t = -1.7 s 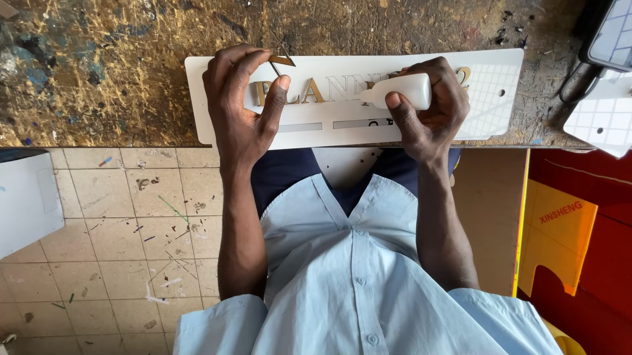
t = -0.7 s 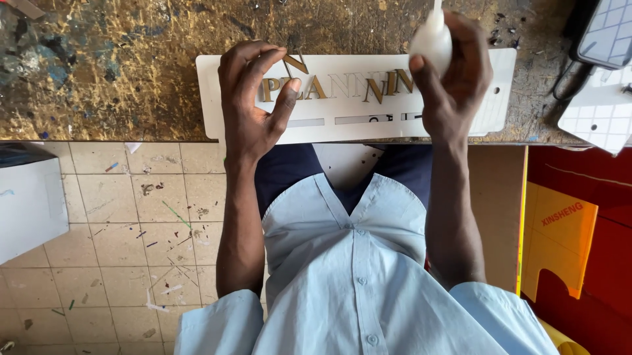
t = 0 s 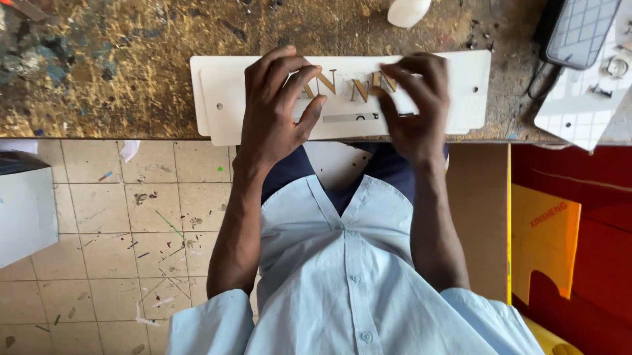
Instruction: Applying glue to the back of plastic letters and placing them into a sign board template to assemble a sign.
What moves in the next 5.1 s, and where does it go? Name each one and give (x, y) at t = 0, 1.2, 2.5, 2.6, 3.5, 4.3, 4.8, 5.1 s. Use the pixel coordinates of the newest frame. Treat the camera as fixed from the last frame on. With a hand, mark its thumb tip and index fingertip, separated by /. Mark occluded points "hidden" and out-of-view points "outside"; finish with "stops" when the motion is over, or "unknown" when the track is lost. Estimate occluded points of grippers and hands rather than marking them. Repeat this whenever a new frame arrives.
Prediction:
right hand: (374, 85)/(381, 66) (336, 92)/(340, 74) stops

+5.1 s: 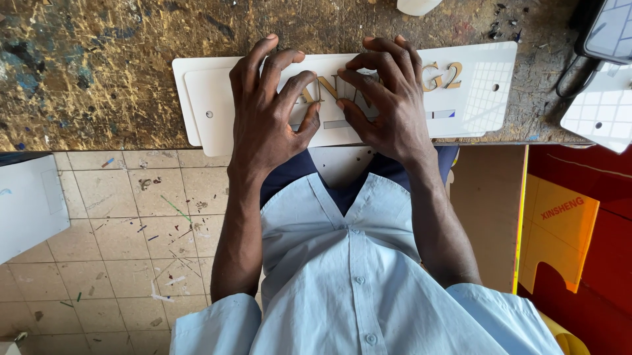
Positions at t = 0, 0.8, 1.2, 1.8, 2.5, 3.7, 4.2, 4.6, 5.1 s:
white glue bottle: (418, 5) (418, 5) (418, 5) (418, 5) (418, 5) outside (451, 53) (436, 82) (420, 85)
gold letter N: (361, 97) (361, 97) (361, 97) (361, 97) (361, 97) (363, 92) (322, 71) stops
left hand: (312, 101)/(309, 80) (312, 101)/(311, 80) (311, 100)/(310, 79) (311, 100)/(310, 79) (311, 104)/(310, 73) (353, 101)/(352, 77) (319, 87)/(308, 60) stops
right hand: (338, 96)/(341, 77) (337, 97)/(341, 77) (337, 97)/(340, 76) (338, 96)/(340, 77) (347, 100)/(350, 68) (408, 12)/outside (437, 70)/(481, 20) (438, 85)/(443, 76) (418, 88)/(430, 78)

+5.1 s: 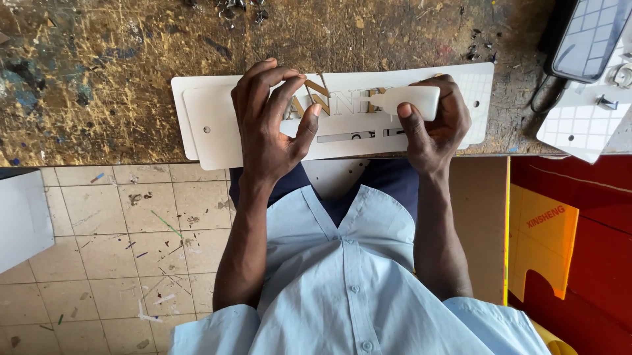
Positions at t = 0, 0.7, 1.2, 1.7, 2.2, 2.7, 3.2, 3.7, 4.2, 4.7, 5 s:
white glue bottle: (408, 103) (406, 103) (410, 105) (414, 108) (416, 108) (421, 112) (421, 109) (422, 103) (415, 107) (402, 104) (404, 108)
right hand: (406, 105)/(417, 96) (400, 106)/(412, 94) (406, 107)/(416, 97) (410, 107)/(419, 99) (411, 109)/(421, 100) (417, 112)/(425, 103) (419, 107)/(426, 100) (418, 103)/(429, 94) (411, 109)/(422, 97) (395, 108)/(408, 94) (397, 112)/(410, 98)

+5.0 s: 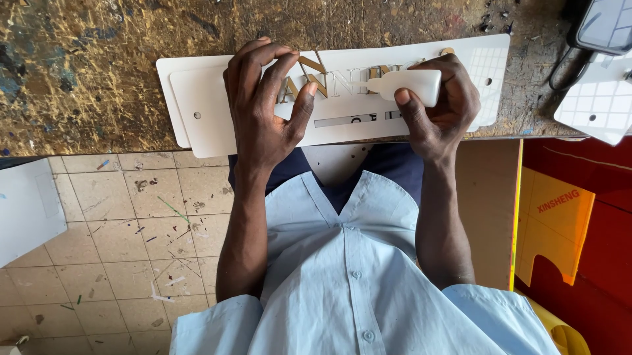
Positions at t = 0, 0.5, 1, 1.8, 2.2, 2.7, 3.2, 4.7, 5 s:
white glue bottle: (409, 87) (411, 89) (414, 92) (441, 89) (464, 55) outside (457, 13) stops
gold letter N: (312, 64) (313, 64) (313, 64) (315, 66) (324, 75) (339, 77) (346, 78) stops
left hand: (310, 81)/(299, 58) (309, 80)/(298, 56) (310, 80)/(299, 56) (311, 81)/(301, 60) (319, 91)/(311, 65) (330, 92)/(325, 64) (339, 92)/(333, 65) (332, 96)/(334, 68) (331, 96)/(334, 69)
right hand: (401, 92)/(416, 75) (403, 95)/(417, 79) (406, 98)/(420, 81) (438, 92)/(447, 68) (435, 56)/(460, 17) (433, 7)/outside (353, 96)/(361, 64) (358, 92)/(357, 73) (358, 93)/(357, 72)

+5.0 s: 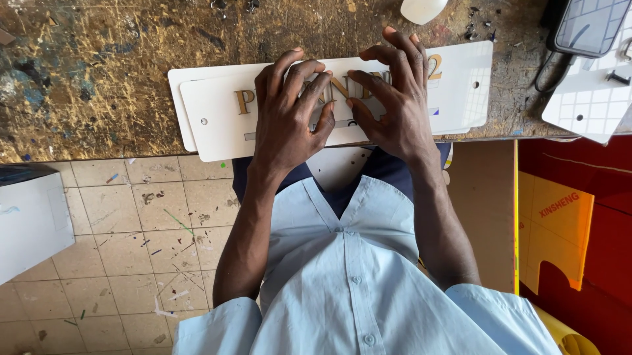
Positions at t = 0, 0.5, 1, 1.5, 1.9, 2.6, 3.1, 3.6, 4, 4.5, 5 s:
right hand: (350, 97)/(349, 78) (349, 96)/(350, 79) (367, 92)/(356, 73) (368, 93)/(356, 76) (353, 96)/(354, 77) stops

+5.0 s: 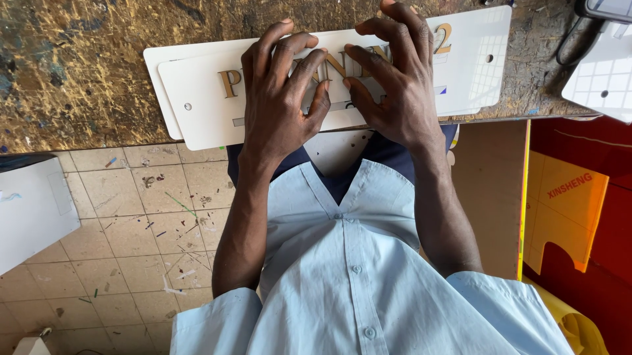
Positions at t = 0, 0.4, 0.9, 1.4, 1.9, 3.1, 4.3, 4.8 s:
gold letter I: hidden hidden hidden hidden hidden hidden (364, 63) (343, 60)
left hand: (319, 79)/(324, 54) (320, 77)/(322, 53) (318, 78)/(322, 53) (319, 77)/(322, 51) (319, 78)/(323, 54) (318, 79)/(323, 54) (356, 84)/(354, 49) (345, 73)/(335, 46)
right hand: (345, 73)/(348, 53) (343, 71)/(348, 52) (343, 71)/(347, 50) (343, 72)/(346, 51) (343, 72)/(346, 51) (365, 65)/(357, 48) (452, 24)/outside outside

